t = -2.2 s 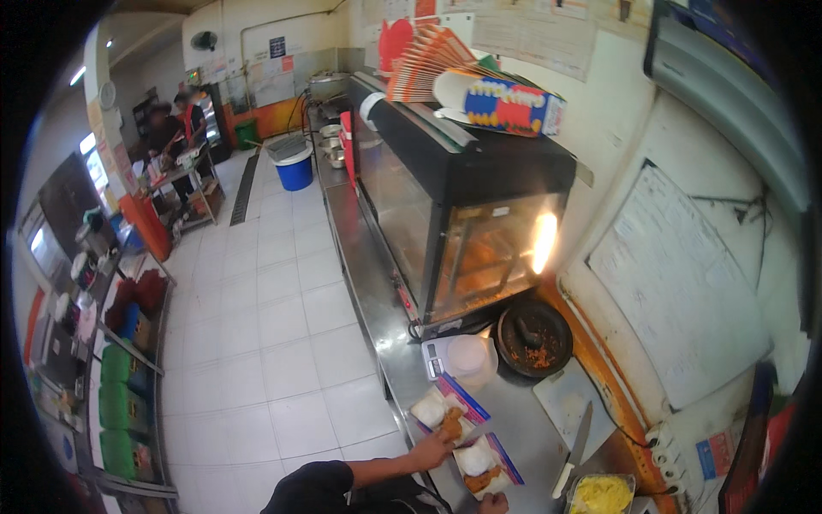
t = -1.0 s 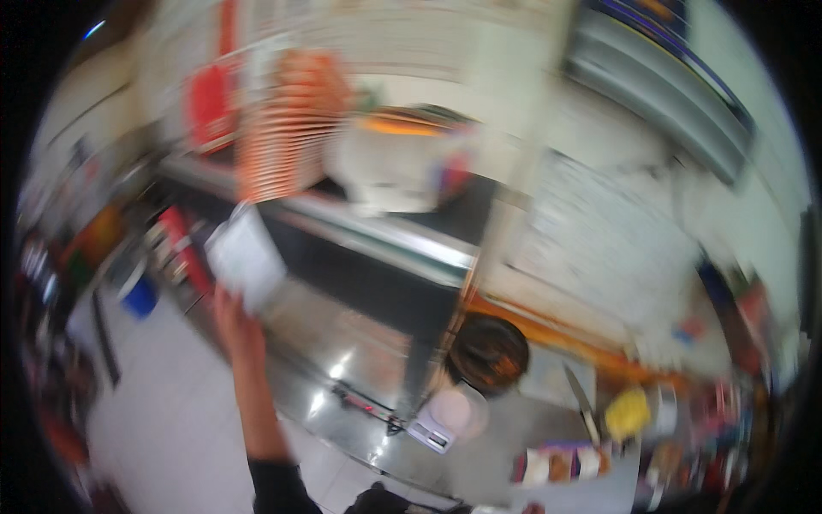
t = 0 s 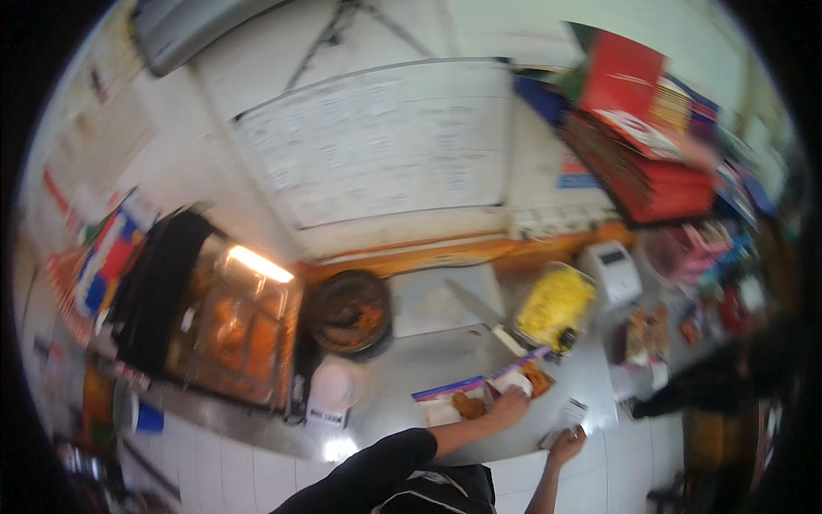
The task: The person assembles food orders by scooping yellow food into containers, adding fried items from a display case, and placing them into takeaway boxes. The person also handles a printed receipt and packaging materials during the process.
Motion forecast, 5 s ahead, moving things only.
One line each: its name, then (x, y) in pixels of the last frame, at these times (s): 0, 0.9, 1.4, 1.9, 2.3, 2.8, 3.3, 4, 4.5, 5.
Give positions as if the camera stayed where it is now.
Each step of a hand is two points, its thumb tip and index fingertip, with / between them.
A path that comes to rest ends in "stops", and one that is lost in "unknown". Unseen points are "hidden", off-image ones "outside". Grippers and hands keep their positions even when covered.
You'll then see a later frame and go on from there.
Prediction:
white printed receipt: (570, 416) hidden hidden hidden hidden (535, 415) stops
orange and white takeaway carton: hidden hidden (67, 248) (85, 88) (402, 387) (394, 364) stops
left hand: (522, 408)/(521, 405) (66, 319)/(62, 317) (58, 274)/(60, 269) (54, 305)/(45, 292) (314, 477)/(323, 475) (331, 468)/(328, 464) (342, 465)/(341, 461) (345, 459)/(343, 456) (361, 460)/(355, 455) (353, 461)/(357, 449)
right hand: (568, 433)/(577, 427) (451, 393)/(457, 385) (62, 260)/(51, 255) unknown

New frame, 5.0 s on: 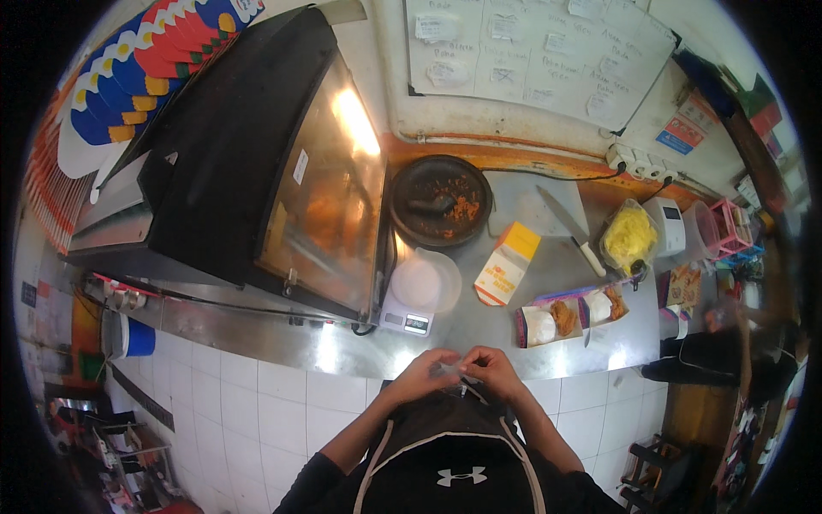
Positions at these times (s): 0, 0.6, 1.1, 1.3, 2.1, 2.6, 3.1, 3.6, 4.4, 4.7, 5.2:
left hand: (456, 377)/(455, 362) (439, 373)/(440, 372) (442, 384)/(438, 381) (437, 382)/(433, 371) (418, 378)/(432, 363) (445, 388)/(443, 381) (468, 297)/(465, 288) (443, 280)/(446, 290) (443, 281)/(438, 299) (456, 293)/(451, 302) (464, 293)/(459, 304)
right hand: (463, 367)/(464, 367) (463, 364)/(462, 367) (472, 357)/(474, 360) (484, 345)/(484, 348) (576, 311)/(568, 315) (587, 286)/(574, 293) (560, 252)/(552, 258) (574, 258)/(574, 257) (485, 293)/(487, 288) (465, 303)/(464, 301) (491, 311)/(492, 304)

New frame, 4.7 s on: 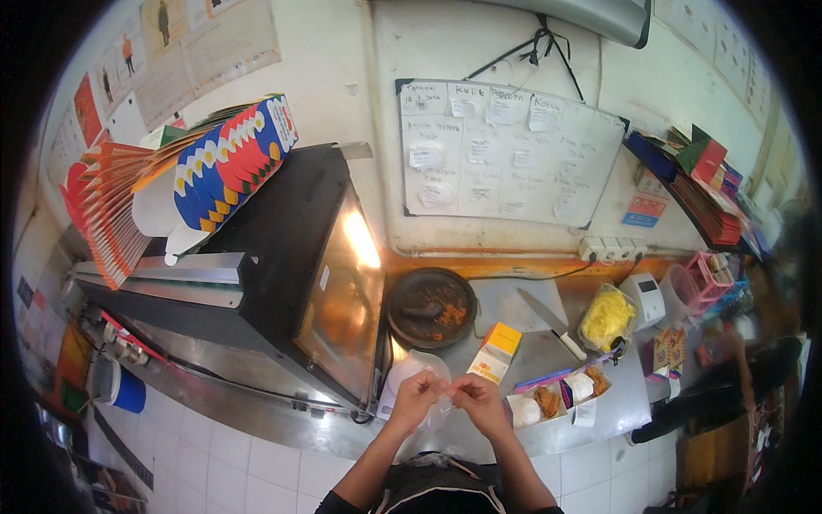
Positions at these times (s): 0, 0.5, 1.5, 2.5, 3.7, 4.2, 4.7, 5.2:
sliding glass door: hidden hidden hidden hidden (312, 362) (312, 362) (263, 349) (159, 350)
left hand: (443, 382)/(439, 390) (449, 381)/(446, 391) (481, 405)/(481, 399) (409, 417)/(398, 404) (445, 464)/(446, 440) (412, 485)/(419, 477) (298, 371)/(279, 355) (202, 393)/(189, 381)
right hand: (451, 391)/(450, 389) (472, 394)/(473, 388) (440, 405)/(445, 387) (448, 390)/(450, 384) (479, 422)/(484, 412) (445, 431)/(451, 423) (356, 412)/(354, 409) (251, 304)/(273, 287)

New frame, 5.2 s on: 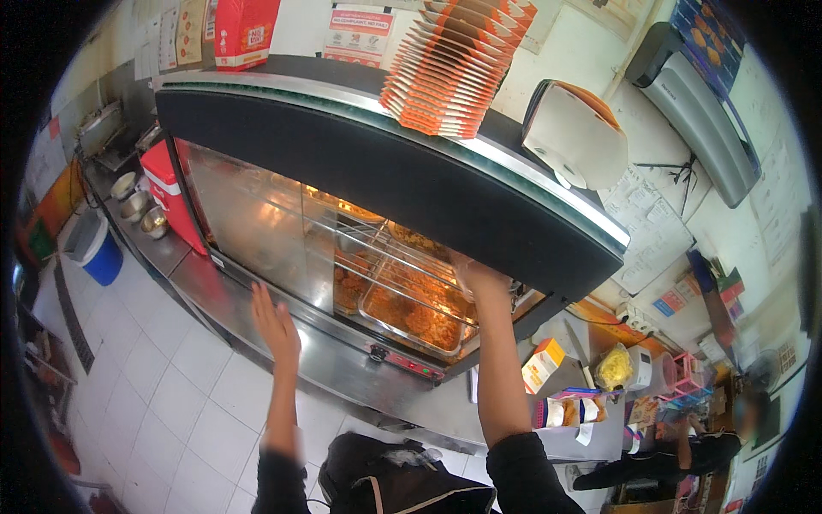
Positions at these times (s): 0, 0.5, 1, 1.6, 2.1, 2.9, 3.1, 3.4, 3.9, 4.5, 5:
handful of small fried pieces: hidden hidden hidden hidden hidden (476, 277) (478, 283) (468, 324) (477, 401) (499, 360) (499, 360)
left hand: (282, 305)/(265, 285) (389, 358)/(392, 341) (450, 365)/(453, 345) (457, 377)/(466, 363) (448, 341)/(474, 331) (442, 285)/(471, 280) (441, 285)/(470, 284) (429, 302)/(458, 299) (448, 393)/(465, 397) (479, 342)/(482, 346) (375, 342)/(378, 343)
right hand: (454, 238)/(463, 233) (477, 237)/(488, 228) (472, 245)/(482, 228) (510, 233)/(521, 222) (520, 248)/(524, 234) (479, 274)/(482, 255) (477, 279)/(477, 265) (448, 334)/(442, 322) (461, 395)/(471, 390) (499, 362)/(499, 352) (505, 358)/(505, 355)

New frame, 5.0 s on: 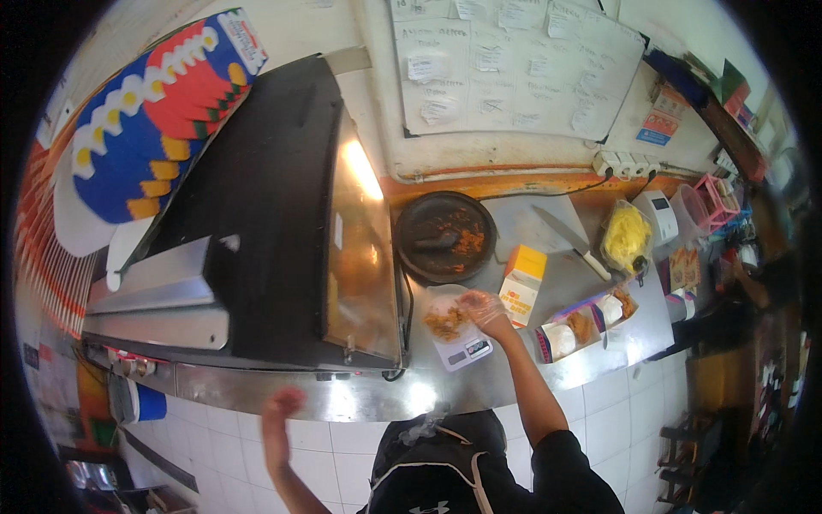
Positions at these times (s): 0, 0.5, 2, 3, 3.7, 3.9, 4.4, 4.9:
orange and white takeaway carton: (520, 285) (520, 285) (502, 264) (466, 374) (451, 399) (497, 406) (663, 338) (672, 311)
clear plastic bowl: (448, 314) (448, 314) (600, 367) (533, 301) (450, 312) stops
handful of small fried pieces: (446, 321) (446, 321) (612, 370) (471, 338) (471, 369) (535, 381) (683, 342) (681, 315)
left hand: (270, 404)/(288, 390) (133, 350)/(124, 342) (517, 292)/(487, 268) (437, 370)/(476, 363) (417, 402)/(453, 400) (482, 407)/(487, 408) (595, 378)/(587, 386) (634, 408)/(625, 412)
right hand: (465, 304)/(465, 300) (494, 312)/(498, 312) (590, 395)/(590, 385) (536, 339)/(549, 322) (488, 344)/(471, 345) (538, 380)/(526, 375) (669, 362)/(667, 359) (664, 327)/(666, 327)

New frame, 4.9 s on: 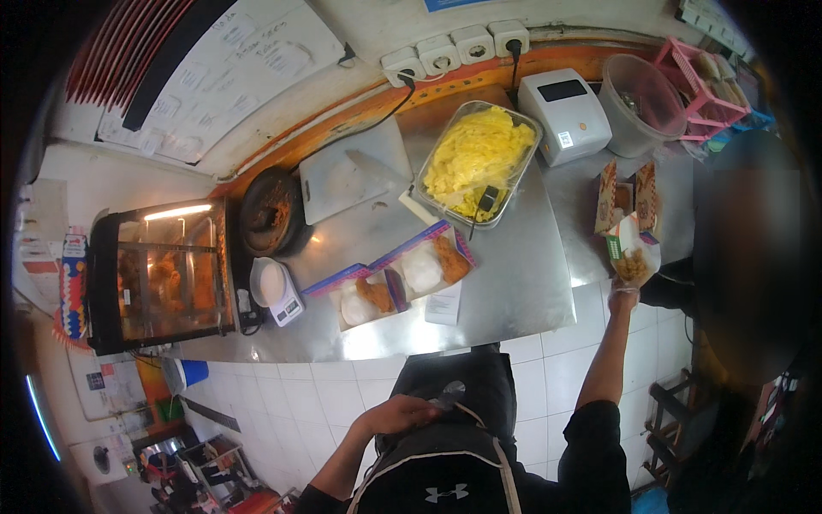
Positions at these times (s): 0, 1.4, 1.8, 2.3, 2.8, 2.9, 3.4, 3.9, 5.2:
left hand: (431, 413)/(436, 409) (413, 292)/(408, 288) (413, 289)/(411, 287) (406, 298)/(405, 293) (409, 378)/(421, 367) (416, 378)/(422, 374) (399, 383)/(410, 376) (473, 399)/(474, 392) (393, 348)/(395, 350)
right hand: (617, 274)/(623, 274) (463, 312)/(468, 306) (484, 314)/(486, 315) (487, 320)/(489, 323) (511, 322)/(510, 320) (512, 320)/(511, 317) (514, 318)/(511, 315) (519, 318)/(533, 297) (493, 199)/(506, 179)

